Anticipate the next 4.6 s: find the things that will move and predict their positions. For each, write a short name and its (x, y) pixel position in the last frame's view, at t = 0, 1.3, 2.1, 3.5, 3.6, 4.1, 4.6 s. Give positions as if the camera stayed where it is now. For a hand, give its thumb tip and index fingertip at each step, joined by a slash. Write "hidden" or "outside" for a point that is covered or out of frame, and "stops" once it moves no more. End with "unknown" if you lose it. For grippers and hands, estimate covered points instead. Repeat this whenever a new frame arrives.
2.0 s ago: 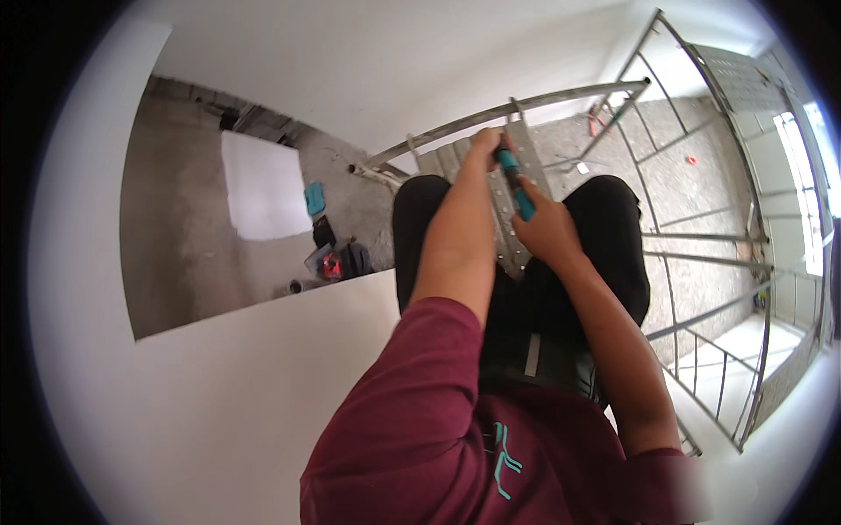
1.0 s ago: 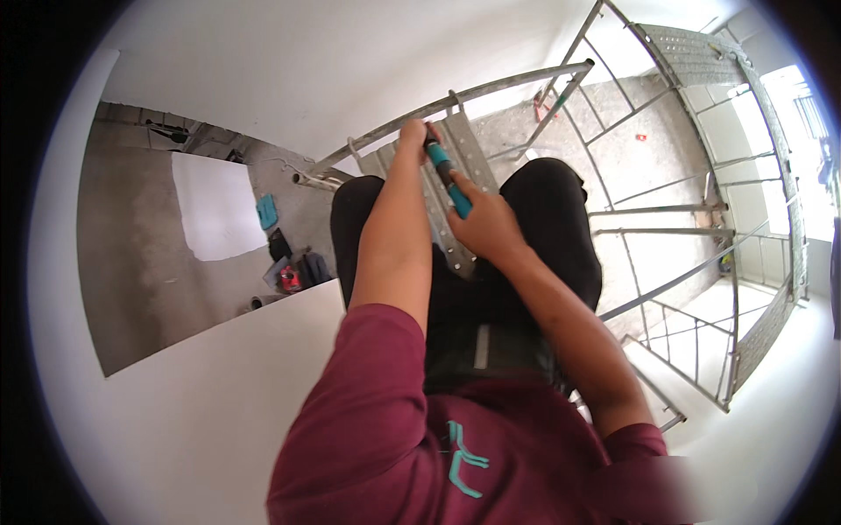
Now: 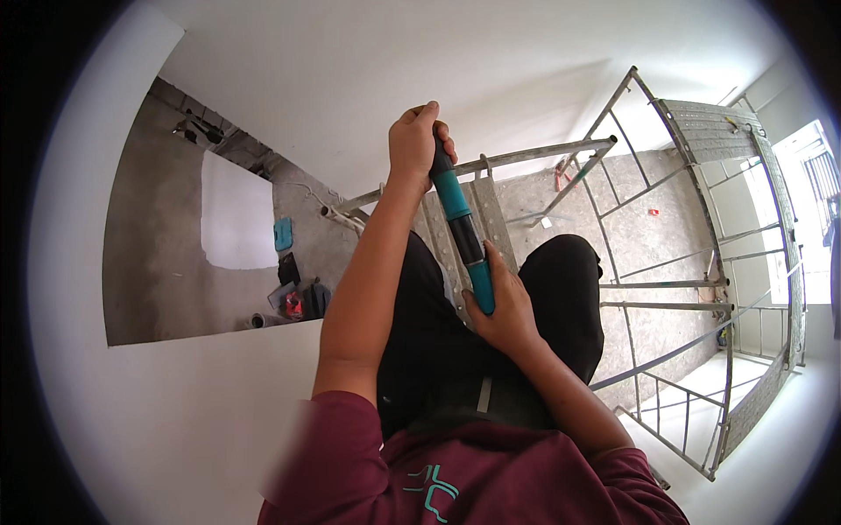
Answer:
teal and black nail gun body: (467, 240) (477, 280) (510, 246) (555, 201) (557, 206) (524, 211) (508, 214)
black cylindrical sleeve: (438, 151) (466, 356) (487, 117) (534, 114) (536, 114) (508, 120) (498, 132)
left hand: (437, 103)/(441, 112) (514, 336)/(489, 349) (472, 55)/(480, 87) (525, 97)/(534, 105) (526, 95)/(536, 105) (501, 92)/(523, 104) (497, 96)/(503, 112)
right hand: (469, 298)/(495, 241) (453, 320)/(460, 308) (509, 144)/(479, 158) (522, 132)/(512, 137) (526, 135)/(515, 141) (510, 136)/(494, 147) (496, 147)/(489, 159)

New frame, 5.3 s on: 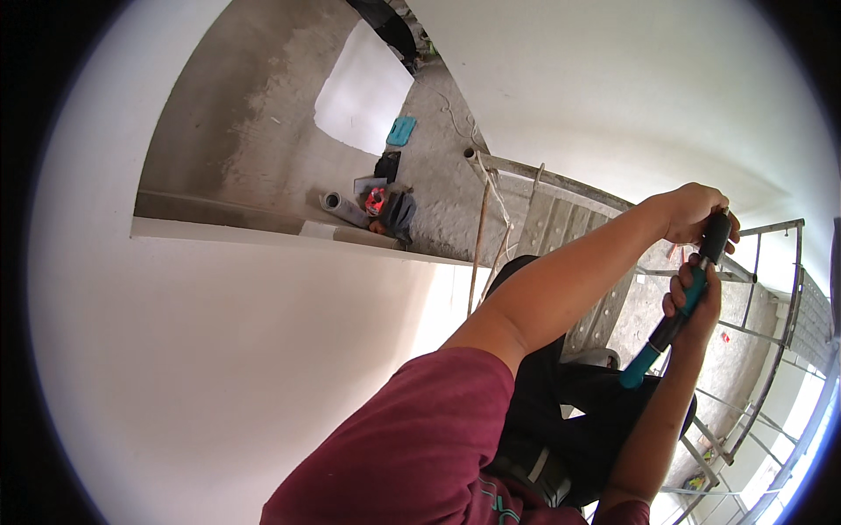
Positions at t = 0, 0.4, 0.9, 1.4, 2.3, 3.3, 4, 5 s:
black cylindrical sleeve: (715, 236) (716, 242) (724, 243) (723, 241) (721, 247) (716, 244) (714, 243) (679, 182)
left hand: (733, 212)/(736, 229) (739, 222)/(729, 218) (745, 222)/(738, 217) (744, 221)/(738, 221) (741, 215)/(742, 233) (738, 221)/(731, 220) (739, 217)/(729, 223) (669, 148)/(686, 166)
right hand: (713, 265)/(694, 259) (709, 267)/(692, 263) (715, 269)/(697, 263) (715, 271)/(696, 264) (713, 274)/(694, 266) (708, 272)/(690, 266) (705, 271)/(689, 266) (694, 277)/(682, 268)

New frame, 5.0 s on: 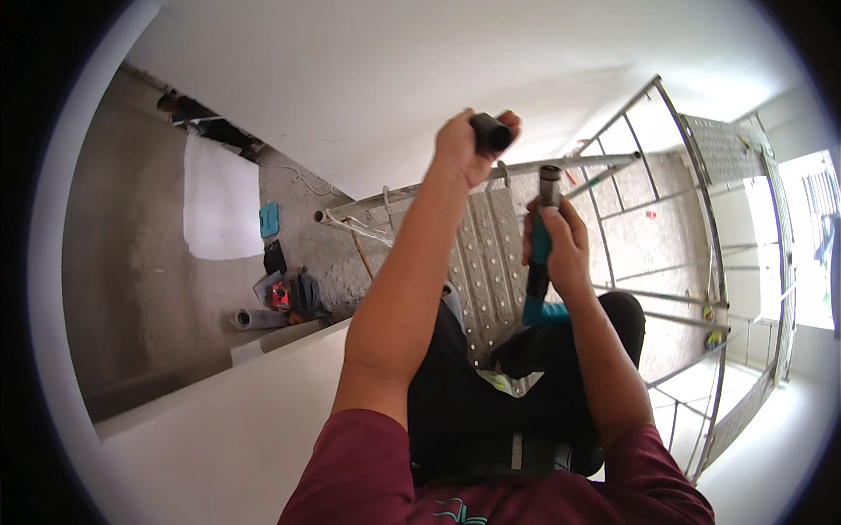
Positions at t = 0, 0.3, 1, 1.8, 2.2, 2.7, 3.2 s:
teal and black nail gun body: (540, 256) (533, 242) (516, 239) (475, 287) stops
small metal nozzle insert: hidden hidden hidden hidden (532, 183) (559, 169) (571, 163)
left hand: (464, 109)/(489, 114) (468, 112)/(490, 118) (483, 107)/(498, 119) (476, 87)/(469, 101) (467, 78)/(464, 95) (484, 90)/(482, 106) (493, 92)/(487, 108)
right hand: (545, 208)/(530, 208) (529, 231)/(526, 218) (508, 208)/(516, 204) (472, 171)/(455, 180) (532, 176)/(514, 175) (558, 172)/(554, 160) (584, 155)/(564, 149)

